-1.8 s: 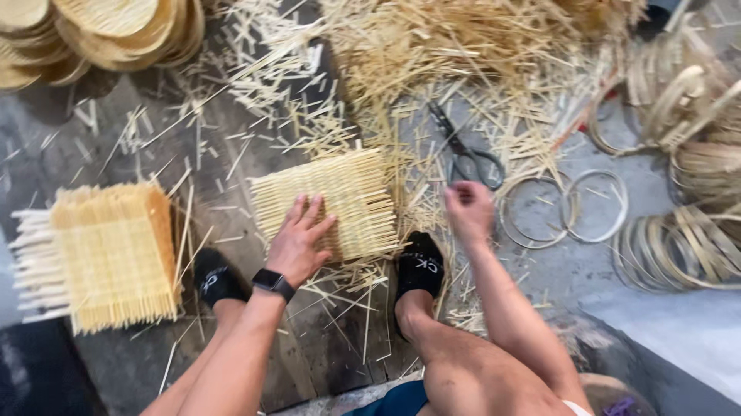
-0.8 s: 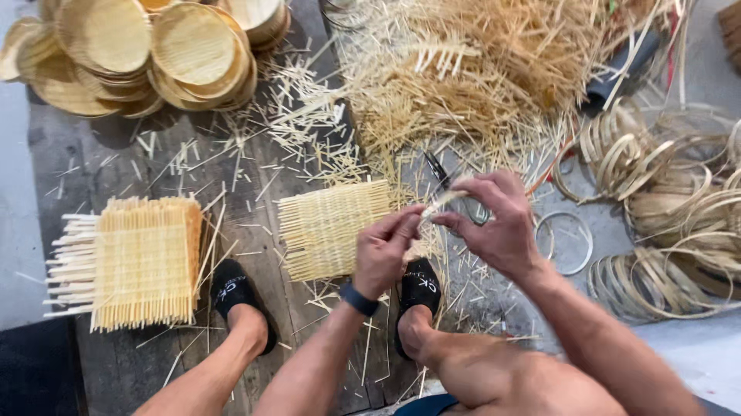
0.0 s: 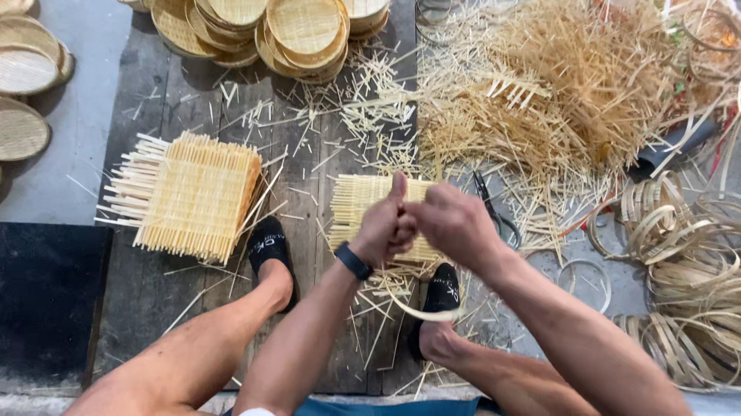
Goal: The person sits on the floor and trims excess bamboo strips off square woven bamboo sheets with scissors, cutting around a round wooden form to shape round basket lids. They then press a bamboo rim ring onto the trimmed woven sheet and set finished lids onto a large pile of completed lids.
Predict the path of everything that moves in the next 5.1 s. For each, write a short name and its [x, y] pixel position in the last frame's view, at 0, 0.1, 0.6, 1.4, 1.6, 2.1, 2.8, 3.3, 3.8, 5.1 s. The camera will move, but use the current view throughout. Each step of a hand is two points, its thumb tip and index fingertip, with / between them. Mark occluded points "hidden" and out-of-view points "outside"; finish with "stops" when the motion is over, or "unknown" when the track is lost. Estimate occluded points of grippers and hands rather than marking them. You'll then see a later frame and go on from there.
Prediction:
woven bamboo sheet: [376, 214] [376, 214] [376, 214] [376, 214] [376, 214] [376, 214] [376, 214] [376, 214] [376, 214] [392, 217]
bamboo rim ring: [424, 263] [417, 238] [406, 234] [400, 224] [394, 224] [390, 222] [383, 224] [384, 232] [385, 228] [389, 220]
left hand: [395, 176]/[395, 219] [389, 188]/[400, 193] [378, 184]/[371, 201] [342, 185]/[353, 204] [337, 180]/[340, 203] [348, 193]/[353, 199] [348, 222]/[345, 213] [350, 226]/[347, 220] [355, 222]/[352, 216] [388, 189]/[386, 191]
right hand: [413, 209]/[409, 207] [426, 197]/[431, 183] [446, 190]/[441, 216] [463, 197]/[447, 220] [448, 199]/[438, 230] [430, 215]/[425, 209] [416, 222]/[422, 218] [417, 226]/[420, 222] [419, 223]/[422, 222] [381, 224]/[383, 202]

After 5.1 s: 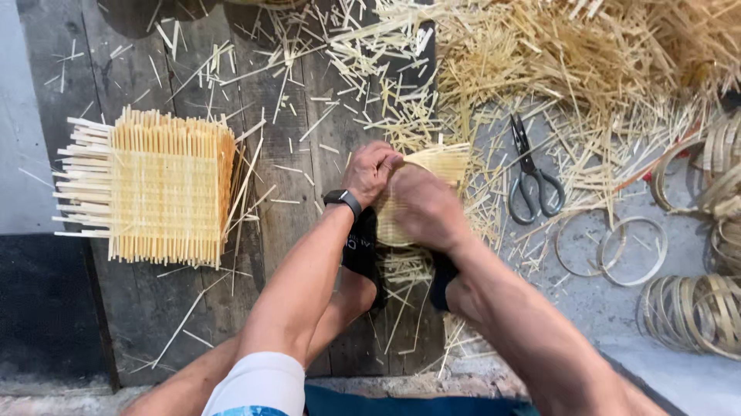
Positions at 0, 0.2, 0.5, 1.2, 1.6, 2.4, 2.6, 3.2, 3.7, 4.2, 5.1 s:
woven bamboo sheet: [405, 192] [406, 225] [401, 198] [433, 224] [405, 185] [408, 201] [410, 206] [411, 204] [410, 199] [410, 203] [412, 206]
bamboo rim ring: [402, 203] [406, 225] [402, 197] hidden hidden hidden hidden hidden hidden hidden hidden
black metal scissors: [529, 169] [529, 169] [529, 169] [579, 196] [529, 179] [478, 197] [471, 195] [465, 190] [469, 199] [469, 194] [473, 193]
round wooden form: hidden hidden hidden [430, 224] [407, 183] [413, 199] [415, 203] [411, 203] [407, 194] [411, 202] [414, 205]
left hand: [399, 152]/[396, 153] [399, 161]/[397, 163] [400, 143]/[395, 146] [432, 275]/[420, 254] [430, 203]/[420, 167] [422, 223]/[405, 172] [421, 232]/[414, 177] [419, 218]/[371, 153] [426, 209]/[373, 163] [420, 221]/[396, 169] [398, 232]/[425, 190]
right hand: [393, 205]/[393, 177] [411, 155]/[414, 161] [414, 135]/[413, 142] [569, 228]/[593, 206] [515, 206]/[516, 198] [483, 202]/[500, 196] [485, 194]/[494, 192] [467, 207]/[493, 186] [467, 212]/[469, 202] [484, 197]/[492, 197] [482, 196]/[495, 191]

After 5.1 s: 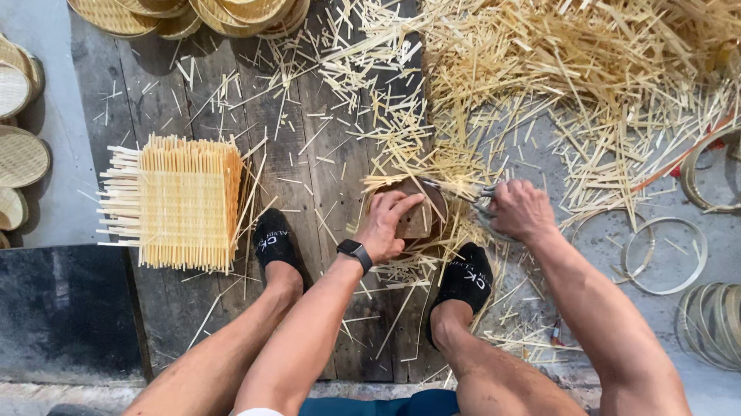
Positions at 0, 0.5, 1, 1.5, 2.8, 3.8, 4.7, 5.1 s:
woven bamboo sheet: [409, 214] [402, 210] [406, 213] [405, 213] [401, 215] [411, 220] [403, 204] [427, 193]
bamboo rim ring: hidden hidden hidden hidden [401, 215] [411, 220] [403, 204] [426, 194]
black metal scissors: [477, 199] [474, 196] [470, 194] [462, 197] [523, 173] stops
round wooden form: [411, 213] [405, 209] [408, 213] [406, 213] [401, 216] [412, 220] [405, 205] [437, 212]
left hand: [397, 241]/[420, 197] [421, 240]/[384, 186] [403, 242]/[405, 187] [417, 236]/[390, 188] [377, 180]/[374, 175] [384, 210]/[380, 202] [381, 217]/[383, 210] [414, 192]/[415, 178]
right hand: [487, 202]/[502, 196] [486, 201]/[498, 191] [476, 208]/[498, 186] [468, 209]/[491, 190] [512, 203]/[550, 191] [442, 228]/[439, 231] [442, 220]/[442, 214] [433, 219]/[449, 204]

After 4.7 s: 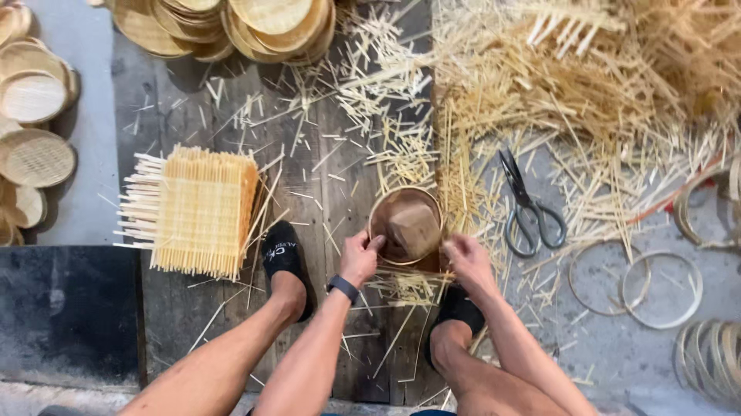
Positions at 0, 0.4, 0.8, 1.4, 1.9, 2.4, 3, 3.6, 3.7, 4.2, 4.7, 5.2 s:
woven bamboo sheet: [406, 225] [430, 216] [394, 223] outside stops
bamboo rim ring: [406, 225] [430, 216] [394, 223] hidden hidden hidden hidden hidden hidden hidden hidden hidden
round wooden form: [409, 226] [440, 234] [475, 243] [433, 238] [412, 226] [410, 224] [410, 224] [410, 224] [409, 223] [408, 213] stops
woven bamboo sheet with long strips: [199, 215] [199, 215] [199, 215] [199, 215] [199, 215] [203, 211] [229, 203] [230, 201] [230, 202] [232, 203] [232, 198] [183, 177]
left hand: [385, 237]/[387, 231] [419, 214]/[420, 201] [369, 186]/[370, 193] [417, 222]/[424, 230] [298, 200]/[277, 178] [220, 210]/[219, 202] [268, 240]/[252, 215] [263, 243]/[244, 214] [263, 242]/[243, 213] [263, 238]/[243, 213] [266, 236]/[243, 211] [201, 192]/[194, 176]
right hand: [444, 243]/[444, 238] [435, 241]/[451, 228] [492, 248]/[479, 242] [464, 236]/[443, 225] [441, 239]/[436, 245] [460, 237]/[451, 238] [464, 238]/[454, 240] [443, 245]/[438, 246] [433, 244]/[430, 242] [455, 237]/[448, 237] [455, 230]/[448, 229] [462, 233]/[456, 232]

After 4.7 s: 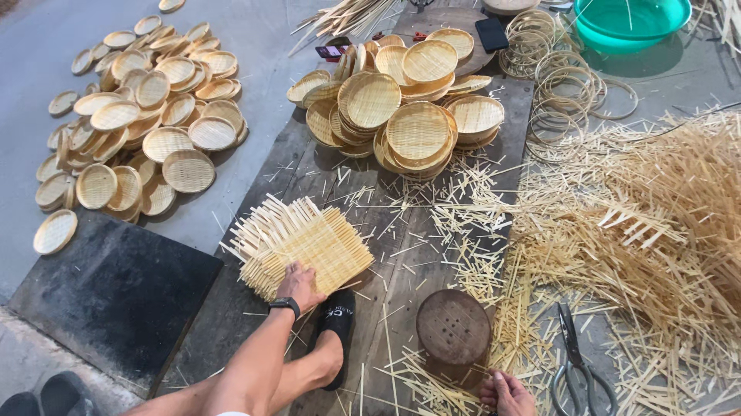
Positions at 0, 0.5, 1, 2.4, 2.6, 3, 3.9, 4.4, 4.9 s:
woven bamboo sheet with long strips: [313, 253] [305, 221] [466, 334] [456, 330] [454, 328] [455, 329] [448, 326] stops
pale bamboo rim ring: hidden hidden hidden hidden hidden hidden [567, 387] [461, 404] [452, 297]
left hand: [322, 296]/[313, 267] [310, 237]/[311, 223] [440, 382]/[454, 359] [427, 327]/[432, 291] [433, 363]/[456, 326] [433, 366]/[455, 328] [554, 345]/[558, 338] [461, 266]/[459, 329] [405, 254]/[414, 270]
right hand: [495, 363]/[487, 360] [502, 369]/[494, 367] [499, 352]/[499, 342] [481, 343]/[487, 336] [481, 343]/[487, 336] [655, 415]/outside [598, 378]/[599, 341] [472, 338]/[472, 329] [529, 289]/[501, 291]

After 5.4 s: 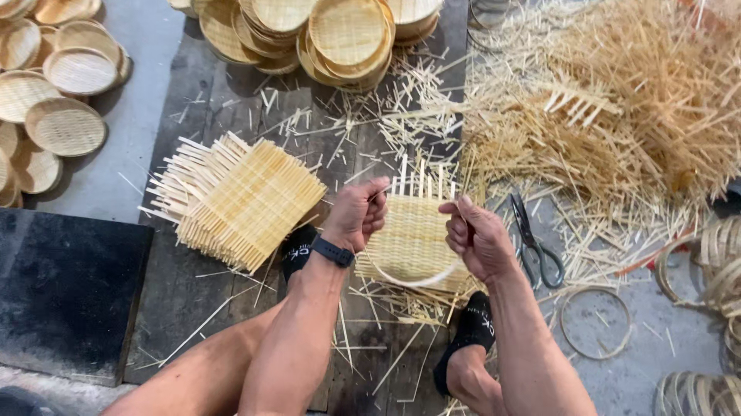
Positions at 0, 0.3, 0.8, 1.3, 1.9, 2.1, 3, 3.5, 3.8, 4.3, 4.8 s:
pale bamboo rim ring: [415, 235] [415, 234] [413, 245] [412, 242] [418, 244] [418, 239] [421, 247] stops
left hand: [384, 179]/[375, 199] [379, 215]/[375, 208] [380, 236]/[376, 232] [380, 235]/[378, 224] [383, 221]/[381, 223] [386, 218]/[381, 222] [418, 203]/[419, 207] [419, 203]/[418, 204] [423, 204]/[416, 209] [425, 202]/[416, 207] [420, 195]/[410, 216]
right hand: [467, 199]/[446, 211] [457, 226]/[459, 225] [450, 242]/[454, 235] [449, 235]/[454, 232] [451, 235]/[456, 240] [453, 230]/[458, 229] [393, 282]/[403, 235] [431, 210]/[428, 207] [430, 210]/[431, 214] [432, 206]/[436, 226] [428, 201]/[431, 221]

